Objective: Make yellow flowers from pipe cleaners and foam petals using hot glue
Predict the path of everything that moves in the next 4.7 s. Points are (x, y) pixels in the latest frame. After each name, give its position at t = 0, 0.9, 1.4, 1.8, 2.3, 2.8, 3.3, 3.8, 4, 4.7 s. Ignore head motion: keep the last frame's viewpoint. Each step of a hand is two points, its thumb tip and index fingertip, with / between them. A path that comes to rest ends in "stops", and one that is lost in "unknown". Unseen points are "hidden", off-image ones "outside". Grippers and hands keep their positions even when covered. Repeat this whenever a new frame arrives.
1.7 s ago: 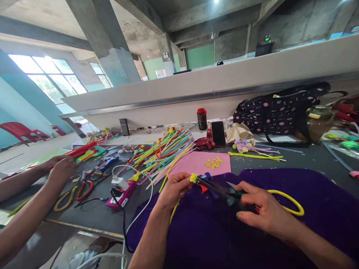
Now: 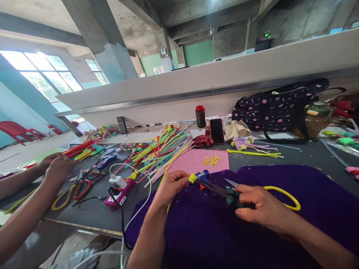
yellow pipe cleaner flower: (192, 179) (172, 166) (188, 168) (191, 169) (191, 169) (192, 170) (191, 170) (193, 175) (193, 172) (170, 165)
left hand: (191, 179)/(192, 181) (174, 172)/(177, 167) (188, 172)/(185, 172) (191, 172)/(187, 172) (190, 172)/(187, 172) (191, 173)/(187, 172) (191, 175)/(187, 173) (190, 176)/(188, 174) (191, 175)/(187, 173) (173, 172)/(174, 167)
right hand: (239, 212)/(256, 218) (245, 214)/(259, 218) (239, 212)/(249, 217) (237, 211)/(248, 216) (237, 209)/(251, 215) (237, 209)/(251, 216) (239, 207)/(252, 214) (241, 209)/(256, 215) (241, 209)/(254, 213) (243, 213)/(259, 214)

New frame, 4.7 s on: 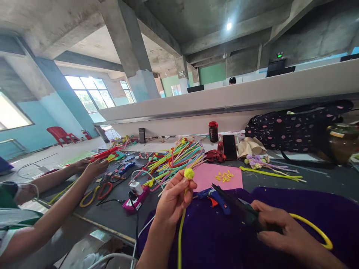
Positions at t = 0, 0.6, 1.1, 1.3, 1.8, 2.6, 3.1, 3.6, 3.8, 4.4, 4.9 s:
yellow pipe cleaner flower: (188, 175) (197, 176) (196, 176) (198, 176) (193, 175) (208, 182) (212, 190) (189, 179) (187, 176) (196, 180) (196, 181)
green-handled needle-nose pliers: (247, 213) (245, 212) (247, 216) (247, 214) (246, 214) (222, 189) (224, 190) (232, 190) (231, 201) (237, 208) (235, 208)
left hand: (191, 181)/(191, 177) (196, 178)/(199, 175) (193, 178)/(194, 173) (198, 180)/(194, 172) (192, 180)/(188, 177) (214, 191)/(204, 177) (221, 199)/(220, 194) (194, 185)/(194, 186) (190, 182)/(191, 183) (195, 182)/(197, 186) (195, 184)/(198, 185)
right hand: (260, 234)/(277, 237) (261, 236)/(278, 239) (261, 239)/(279, 243) (262, 240)/(278, 244) (258, 236)/(276, 244) (217, 203)/(214, 197) (221, 204)/(220, 207) (233, 203)/(230, 211) (234, 219)/(234, 225) (244, 229)/(246, 236) (245, 230)/(243, 237)

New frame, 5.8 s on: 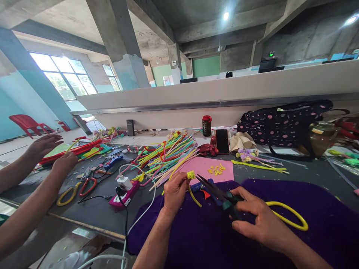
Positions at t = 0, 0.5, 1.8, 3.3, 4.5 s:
yellow pipe cleaner flower: (191, 176) (191, 176) (192, 177) (181, 172) (189, 173)
green-handled needle-nose pliers: (228, 200) (228, 201) (228, 201) (225, 202) (264, 176)
right hand: (236, 224)/(239, 227) (237, 223)/(238, 225) (237, 220)/(241, 225) (237, 216)/(245, 222) (270, 186)/(274, 189)

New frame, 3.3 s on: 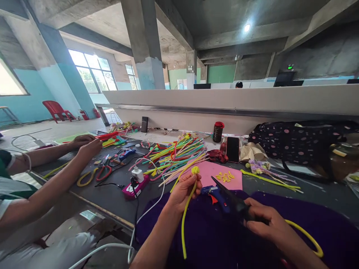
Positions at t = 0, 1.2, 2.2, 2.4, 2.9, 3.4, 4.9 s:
yellow pipe cleaner flower: (195, 172) (201, 174) (202, 173) (201, 173) (216, 179) (217, 185) (217, 187)
green-handled needle-nose pliers: (240, 206) (277, 190) (269, 190) (261, 190) stops
left hand: (197, 176)/(199, 178) (203, 179)/(203, 180) (204, 179)/(205, 181) (204, 178)/(207, 179) (219, 186)/(223, 182) (218, 191)/(218, 181) (219, 191)/(220, 196)
right hand: (248, 224)/(256, 232) (282, 201)/(287, 206) (277, 191)/(276, 191) (255, 206)/(252, 210) (218, 188)/(220, 193) (220, 196)/(221, 200) (228, 189)/(226, 186)

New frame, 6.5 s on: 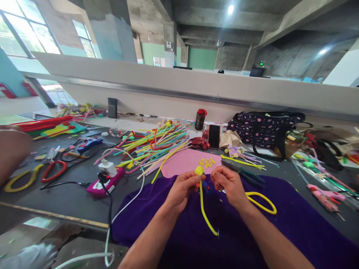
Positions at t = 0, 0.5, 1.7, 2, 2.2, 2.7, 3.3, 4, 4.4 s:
yellow pipe cleaner flower: (199, 172) (201, 173) (203, 177) (203, 177) (204, 178) (205, 176) (204, 176) (199, 172) (200, 173)
left hand: (202, 178)/(204, 179) (203, 181)/(206, 177) (201, 183)/(200, 185) (201, 183)/(201, 186) (201, 183)/(203, 186) (204, 182)/(205, 186) (203, 182)/(204, 186) (201, 178)/(200, 182) (202, 179)/(204, 179)
right hand: (214, 175)/(212, 179) (201, 187)/(202, 194) (208, 180)/(207, 181) (208, 179)/(208, 184) (209, 179)/(210, 185) (209, 177)/(213, 184) (209, 176)/(206, 178) (214, 171)/(208, 179) (200, 187)/(199, 193)

